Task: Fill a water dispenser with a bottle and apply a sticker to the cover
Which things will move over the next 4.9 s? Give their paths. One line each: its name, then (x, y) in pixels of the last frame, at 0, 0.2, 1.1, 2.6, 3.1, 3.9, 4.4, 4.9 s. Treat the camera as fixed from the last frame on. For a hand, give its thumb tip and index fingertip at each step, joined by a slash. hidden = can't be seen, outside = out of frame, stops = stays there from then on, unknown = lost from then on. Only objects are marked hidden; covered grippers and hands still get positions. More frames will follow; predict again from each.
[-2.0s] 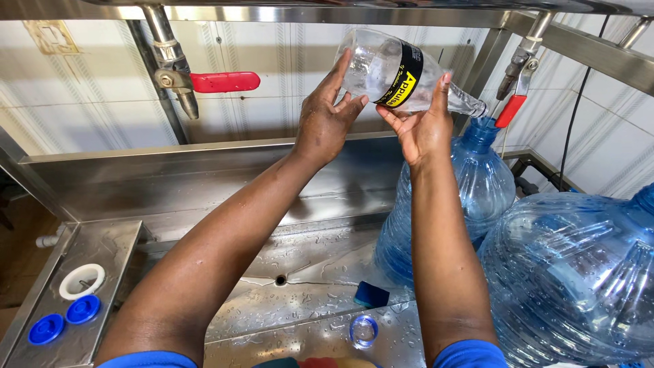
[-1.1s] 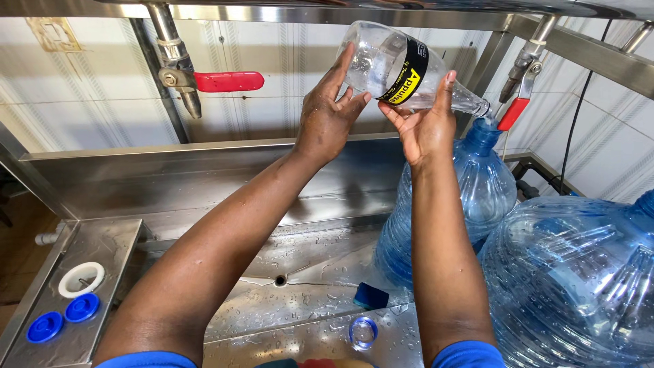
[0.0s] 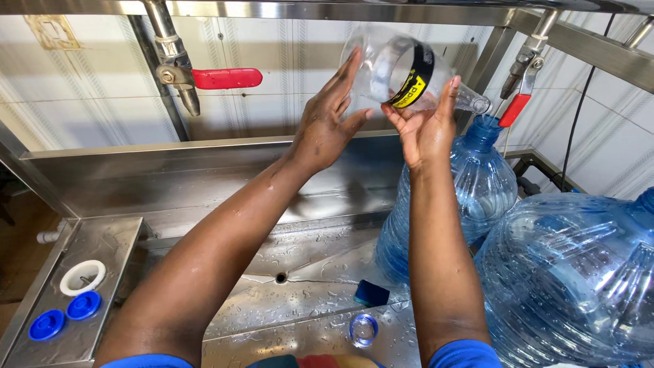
clear bottle with black and yellow label: (411, 74) (391, 102) (235, 254) (235, 276) (235, 276) (219, 294) hidden hidden
red tap lever: (227, 79) (227, 79) (264, 75) (263, 46) (263, 46) hidden hidden hidden
left hand: (375, 109)/(358, 52) (345, 141)/(331, 98) (260, 232)/(254, 220) (257, 268)/(251, 254) (259, 269)/(248, 253) outside/(419, 347) unknown
right hand: (458, 84)/(427, 66) (432, 90)/(406, 94) (259, 93)/(252, 101) (263, 300)/(278, 272) (264, 279)/(262, 263) outside/(414, 344) unknown

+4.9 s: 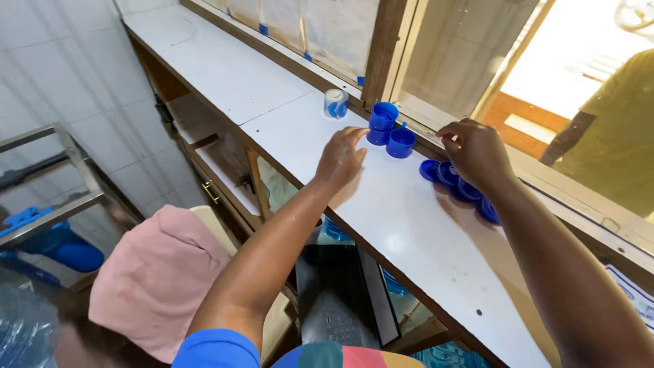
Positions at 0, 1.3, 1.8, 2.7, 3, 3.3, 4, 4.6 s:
roll of stickers: (335, 103) (323, 90) stops
round blue sticker: hidden hidden (327, 109) (325, 115) (327, 100) (328, 101) (331, 104) (336, 94)
left hand: (362, 150)/(368, 130) (334, 108)/(331, 108) (317, 86)/(312, 94) (333, 103)/(323, 113) (327, 102)/(332, 103) (328, 105)/(330, 105) (329, 109)/(332, 111) (315, 107)/(309, 110)
right hand: (446, 141)/(442, 137) (331, 113)/(337, 104) (339, 119)/(340, 99) (332, 108)/(335, 102) (327, 105)/(327, 97) (325, 109)/(326, 99) (337, 101)/(336, 102) (342, 91)/(344, 93)

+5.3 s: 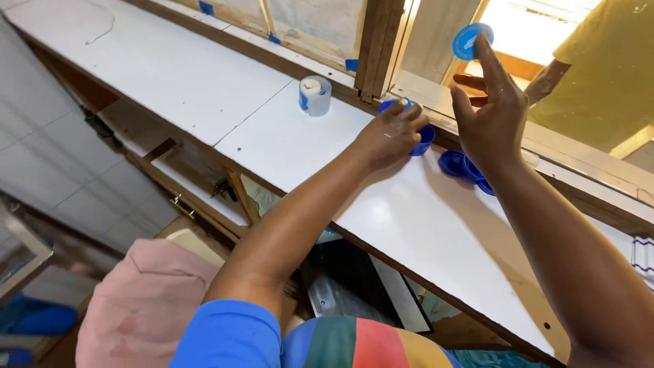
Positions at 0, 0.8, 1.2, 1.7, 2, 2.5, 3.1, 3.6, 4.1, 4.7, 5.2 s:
round blue sticker: (472, 41) (264, 174) (202, 176) (412, 42) (399, 26) (328, 136) (335, 156) (337, 160) hidden hidden hidden
blue bottle cap: (422, 139) (243, 180) (216, 212) (400, 172) (401, 165) (401, 165) (401, 165) (401, 165) (401, 165) (401, 165) hidden
blue bottle cap: (394, 106) (394, 106) (394, 106) (385, 113) (371, 98) (293, 148) (319, 146) (321, 149) (317, 157) (307, 127) hidden
left hand: (415, 134)/(412, 140) (226, 206)/(238, 192) (223, 241)/(203, 226) (401, 192)/(404, 193) (391, 180)/(368, 139) (325, 175)/(283, 139) (347, 175)/(312, 136) (341, 175)/(320, 140) (343, 178)/(320, 155) (265, 293)/(244, 271) outside
right hand: (457, 87)/(481, 38) (295, 226)/(278, 164) (228, 249)/(212, 176) (398, 106)/(427, 39) (383, 103)/(420, 17) (342, 185)/(358, 113) (361, 206)/(356, 145) (363, 206)/(336, 178) (334, 173)/(323, 145) (301, 124)/(300, 126) (99, 242)/(99, 241)

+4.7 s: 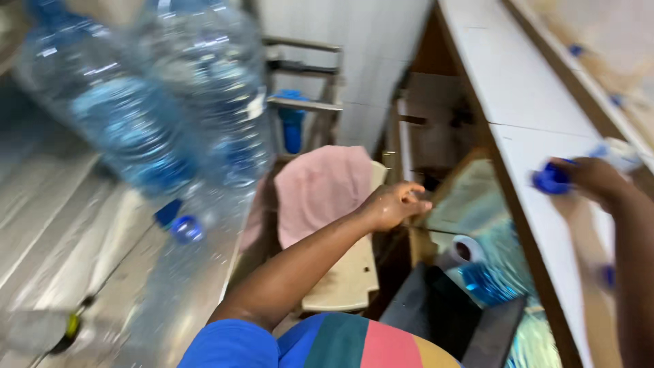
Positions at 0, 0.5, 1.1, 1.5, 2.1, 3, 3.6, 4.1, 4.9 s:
clear bottle with black and yellow label: (46, 331) (46, 331) (46, 331) (34, 330) outside outside outside outside outside
left hand: (429, 205)/(423, 191) (239, 229)/(234, 224) (43, 325)/outside (71, 315)/outside (21, 315)/outside outside outside outside outside
right hand: (558, 165)/(552, 168) (379, 110)/(376, 111) (116, 282)/(91, 271) (63, 332)/(12, 307) outside outside outside outside outside

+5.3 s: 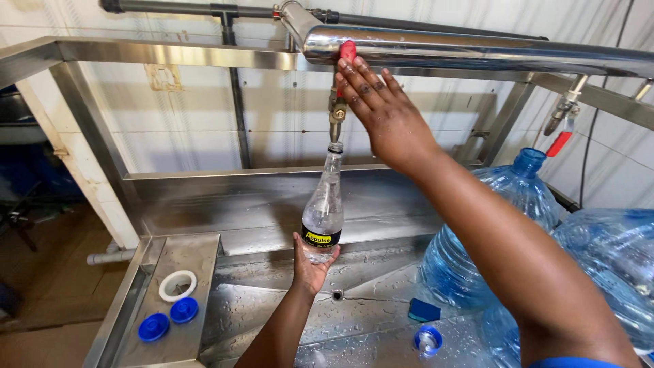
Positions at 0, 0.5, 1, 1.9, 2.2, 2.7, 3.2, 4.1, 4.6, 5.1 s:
clear bottle with black and yellow label: (323, 213) (318, 221) (318, 221) (316, 218) (397, 196) (460, 161) (472, 134) (486, 119) (489, 115) (489, 114)
red tap lever: (346, 61) (349, 61) (373, 86) (380, 117) stops
left hand: (295, 235)/(314, 228) (291, 240)/(307, 234) (293, 245)/(302, 237) (287, 236)/(297, 234) (355, 206)/(359, 208) (430, 161)/(409, 156) (438, 132)/(413, 120) (451, 112)/(441, 103) (454, 105)/(447, 93) (458, 103)/(450, 91)
right hand: (379, 114)/(337, 76) (379, 111)/(339, 78) (390, 123)/(363, 87) (362, 192)/(396, 152) (398, 202)/(429, 175) (474, 158)/(492, 165) (492, 134)/(492, 149) (501, 123)/(487, 126) (501, 121)/(486, 126) (503, 120)/(487, 120)

